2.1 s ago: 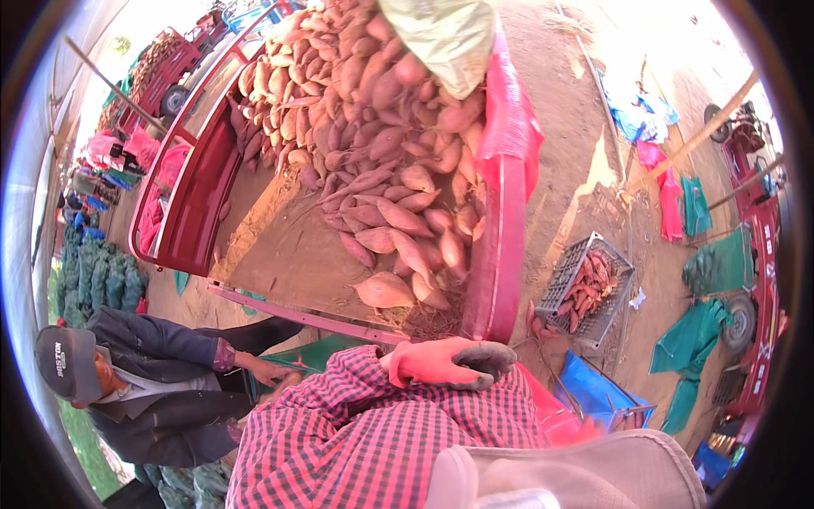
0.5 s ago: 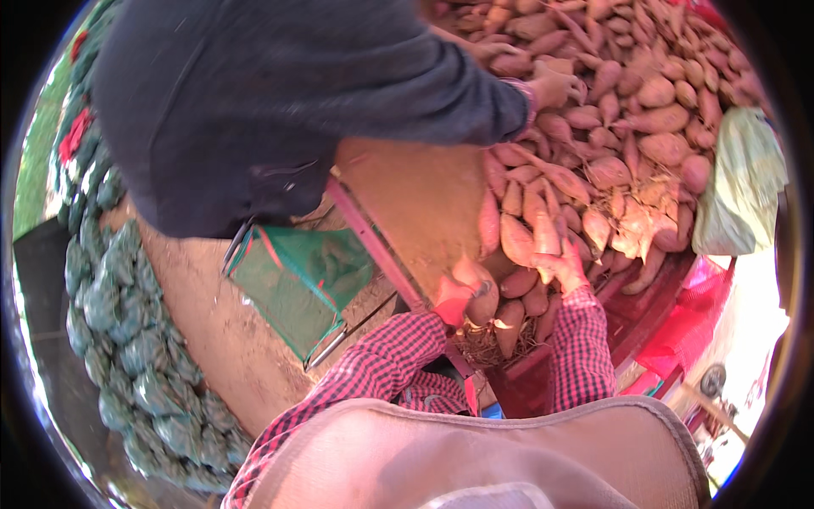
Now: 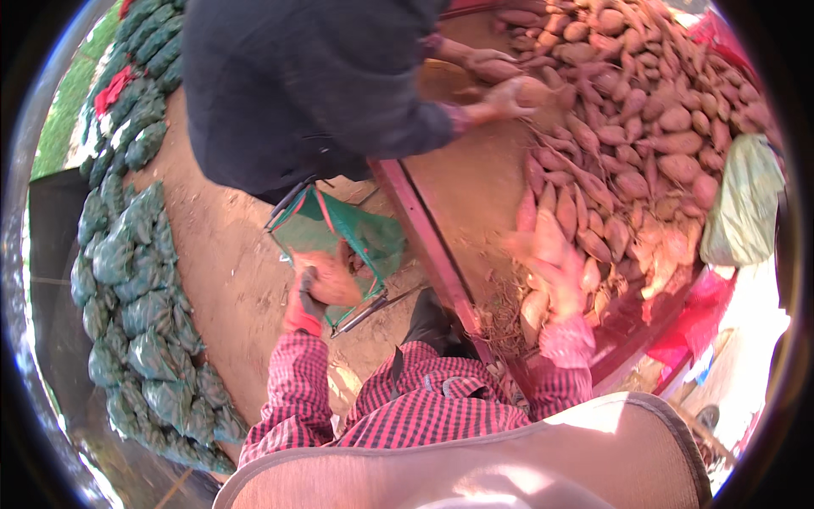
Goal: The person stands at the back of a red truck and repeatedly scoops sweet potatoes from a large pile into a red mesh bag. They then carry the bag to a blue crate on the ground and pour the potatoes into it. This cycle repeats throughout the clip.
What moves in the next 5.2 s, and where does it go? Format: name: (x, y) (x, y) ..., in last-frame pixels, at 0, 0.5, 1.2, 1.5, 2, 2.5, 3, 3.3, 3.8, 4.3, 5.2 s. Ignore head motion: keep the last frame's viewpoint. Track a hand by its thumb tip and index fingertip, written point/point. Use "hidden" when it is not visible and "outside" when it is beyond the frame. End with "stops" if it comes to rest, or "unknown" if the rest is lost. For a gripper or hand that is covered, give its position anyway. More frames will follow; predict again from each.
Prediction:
oblong sweet potato: (549, 242) (455, 191) (459, 214) (329, 272) hidden hidden hidden hidden hidden hidden hidden
oval sweet potato: (549, 236) (549, 236) (541, 236) (406, 263) hidden hidden hidden hidden hidden hidden hidden
tapered sweet potato: hidden hidden hidden (558, 273) (554, 272) (535, 282) (512, 307) (516, 308) (519, 295) (331, 292) hidden
plump sweet potato: hidden hidden hidden hidden (553, 288) (548, 285) (546, 314) (533, 320) (545, 318) (383, 290) hidden
left hand: (307, 267)/(320, 262) (357, 246)/(350, 247) (466, 213)/(454, 205) (327, 256)/(332, 261) (538, 289)/(529, 258) (516, 292)/(515, 292) (497, 325)/(498, 322) (511, 321)/(513, 314) (517, 318)/(522, 307) (325, 297)/(338, 290) (573, 263)/(577, 244)
right hand: (534, 266)/(541, 238) (433, 262)/(443, 233) (526, 248)/(554, 232) (409, 278)/(416, 252) (548, 301)/(573, 304) (535, 292)/(560, 288) (562, 297)/(569, 299) (552, 302)/(556, 304) (564, 295)/(553, 292) (390, 267)/(375, 277) (574, 280)/(592, 274)

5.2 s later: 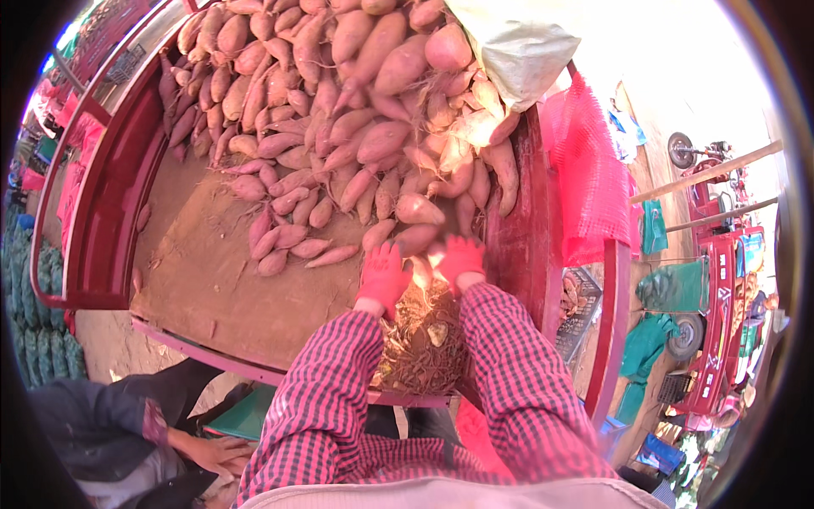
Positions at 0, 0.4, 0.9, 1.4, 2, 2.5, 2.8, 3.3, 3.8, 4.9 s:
pointed sweet potato: (415, 238) (405, 261) (371, 263) (309, 361) hidden hidden hidden hidden hidden hidden
oval sweet potato: (420, 210) (420, 210) (404, 230) (342, 363) hidden hidden hidden hidden hidden hidden
tapered sweet potato: hidden hidden hidden hidden hidden hidden hidden (362, 168) (361, 175) (370, 306)
long sweet potato: hidden hidden hidden hidden hidden hidden hidden (478, 171) (448, 210) (431, 359)
left hand: (413, 266)/(399, 245) (411, 286)/(387, 268) (375, 266)/(385, 265) (322, 370)/(334, 350) (259, 466)/(258, 462) (370, 263)/(348, 234) (394, 159)/(375, 127) (400, 262)/(370, 233) (392, 196)/(373, 163) (376, 341)/(371, 319)
right hand: (439, 263)/(449, 238) (425, 307)/(447, 271) (398, 230)/(400, 214) (356, 370)/(345, 332) (295, 402)/(298, 371) (449, 271)/(472, 250) (434, 302)/(467, 285) (473, 192)/(495, 170) (435, 231)/(467, 213) (433, 408)/(436, 373)

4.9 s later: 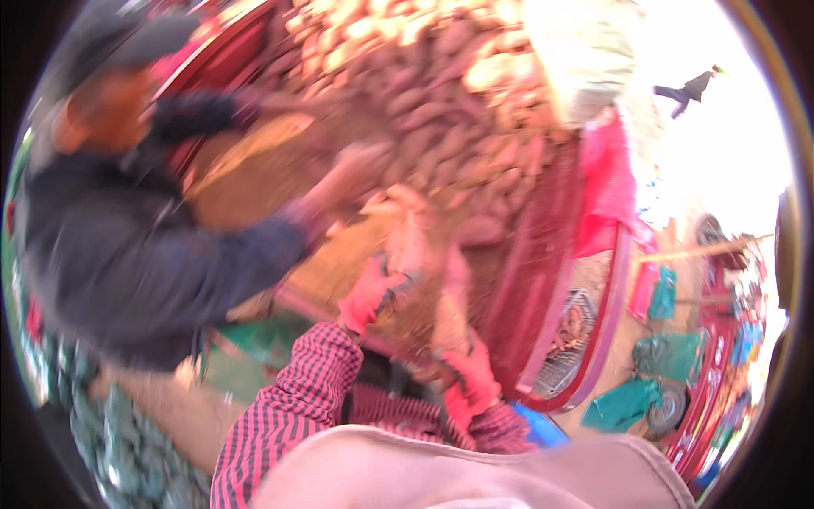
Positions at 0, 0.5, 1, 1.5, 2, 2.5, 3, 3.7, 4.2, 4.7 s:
tapered sweet potato: (410, 251) (253, 430) hidden hidden hidden hidden hidden hidden hidden hidden
long sweet potato: (452, 305) (275, 409) hidden hidden hidden hidden hidden hidden hidden hidden
large round sweet potato: (480, 230) (480, 230) (480, 230) (482, 236) (477, 244) (477, 239) (483, 232) (267, 387) hidden hidden
large red sweet potato: hidden hidden hidden (423, 77) (423, 77) (458, 133) (451, 200) (291, 428) hidden hidden
left hand: (407, 279)/(406, 265) (246, 443)/(253, 423) (314, 373)/(304, 364) (429, 204)/(412, 175) (454, 153)/(422, 141) (453, 108)/(440, 104) (449, 171)/(450, 172) (253, 399)/(261, 383) (335, 360)/(317, 345) (407, 150)/(382, 128)
right hand: (442, 350)/(450, 324) (294, 424)/(283, 406) (376, 309)/(392, 291) (455, 232)/(495, 250) (448, 252)/(490, 263) (447, 249)/(492, 256) (465, 238)/(491, 242) (285, 398)/(274, 365) (371, 310)/(376, 304) (438, 191)/(469, 168)

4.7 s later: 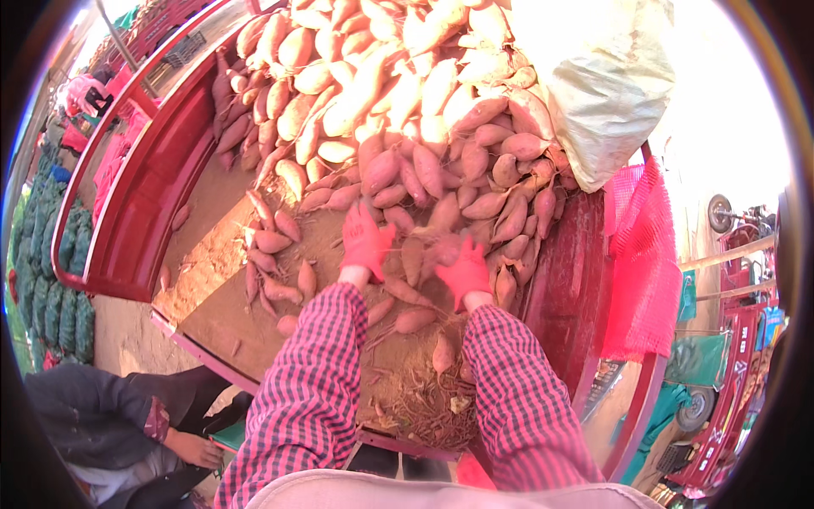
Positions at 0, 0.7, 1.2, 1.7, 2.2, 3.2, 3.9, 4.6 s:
large pointed sweet potato: (379, 173) (329, 304) (268, 486) hidden hidden hidden hidden hidden
round sweet potato: (446, 248) (455, 235) (274, 477) hidden hidden hidden hidden hidden
pale sweet potato: hidden hidden hidden (413, 260) (411, 254) (372, 422) hidden hidden
oblong sweet potato: hidden hidden hidden (474, 241) (479, 232) (430, 385) hidden hidden
left hand: (392, 226)/(360, 201) (325, 306)/(324, 292) (242, 487)/(256, 477) (384, 359)/(369, 334) (439, 273)/(422, 244) (394, 438)/(374, 393) (302, 447)/(273, 436) (454, 246)/(439, 217)
right hand: (436, 270)/(469, 234) (444, 256)/(480, 227) (284, 484)/(281, 450) (433, 353)/(447, 341) (458, 266)/(462, 231) (426, 391)/(438, 357) (371, 411)/(378, 394) (507, 246)/(540, 242)

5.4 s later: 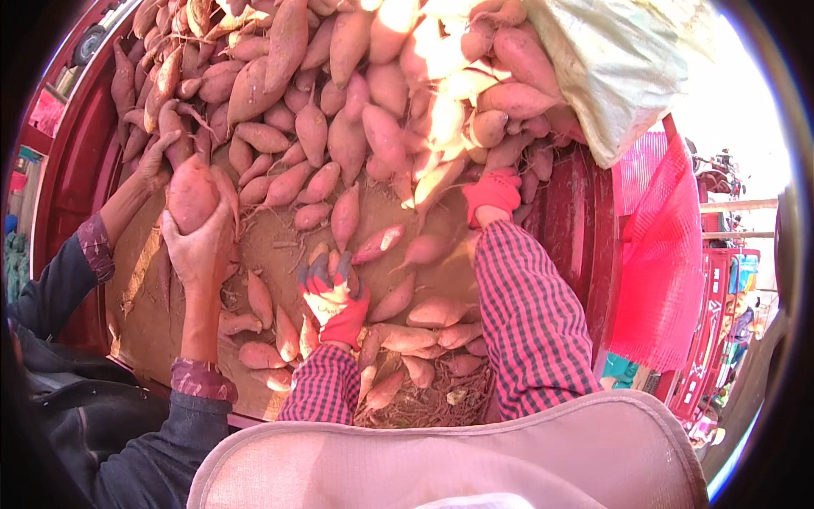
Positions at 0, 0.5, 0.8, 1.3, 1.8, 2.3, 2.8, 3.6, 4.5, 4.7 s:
long sweet potato: (505, 155) (495, 168) (479, 233) (466, 301) (476, 350) (458, 373) outside hidden hidden hidden
oval sweet potato: (426, 249) (426, 249) (426, 249) (435, 287) (447, 304) (411, 360) outside hidden hidden hidden
left hand: (358, 278)/(339, 247) (358, 274)/(342, 246) (382, 278)/(355, 242) (442, 308)/(429, 277) (449, 301)/(420, 298) (414, 378)/(405, 354) outside/(276, 498) (273, 358)/(233, 352) (191, 232)/(173, 227) (234, 253)/(215, 242)
right hand: (465, 187)/(506, 173) (480, 212)/(510, 191) (479, 283)/(489, 264) (459, 320)/(458, 311) (472, 360)/(457, 346) (452, 407)/(457, 378) outside (412, 364)/(421, 351) (242, 219)/(255, 176) (283, 251)/(293, 216)

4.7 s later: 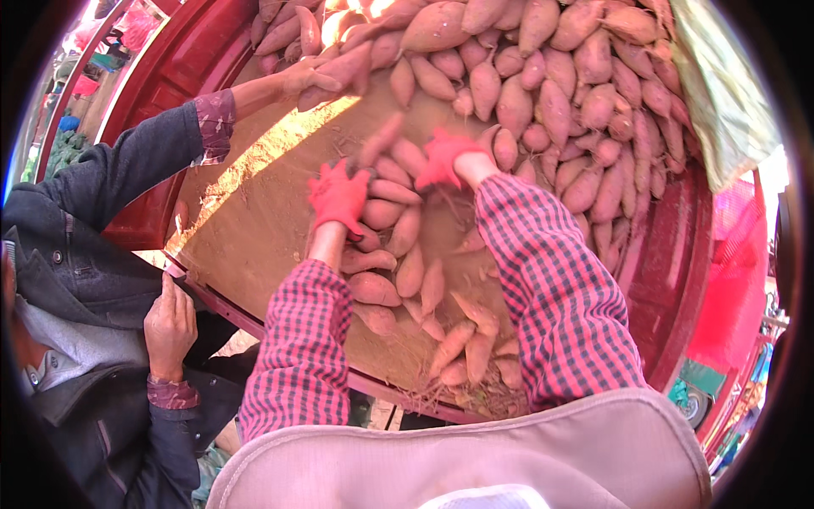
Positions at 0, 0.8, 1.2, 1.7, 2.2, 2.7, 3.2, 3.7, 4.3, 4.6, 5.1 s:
curved sweet potato: hidden (580, 366) (521, 378) (525, 401) (525, 401) hidden hidden hidden hidden hidden hidden
slender sweet potato: hidden hidden hidden (554, 462) (544, 444) (535, 411) (507, 438) (568, 508) outside hidden hidden
left hand: (365, 174)/(340, 159) (341, 351)/(324, 334) (449, 363)/(441, 356) (393, 357)/(386, 345) (502, 315)/(507, 299) (460, 322)/(460, 303) (457, 462)/(467, 446) outside outside (546, 477)/(532, 481) (434, 382)/(424, 377)
right hand: (420, 186)/(434, 158) (550, 390)/(570, 371) (498, 396)/(502, 380) (529, 481)/(542, 444) (535, 453)/(538, 435) (537, 398)/(535, 383) (533, 420)/(529, 401) (583, 497)/(574, 485) outside outside (627, 495)/(644, 490)

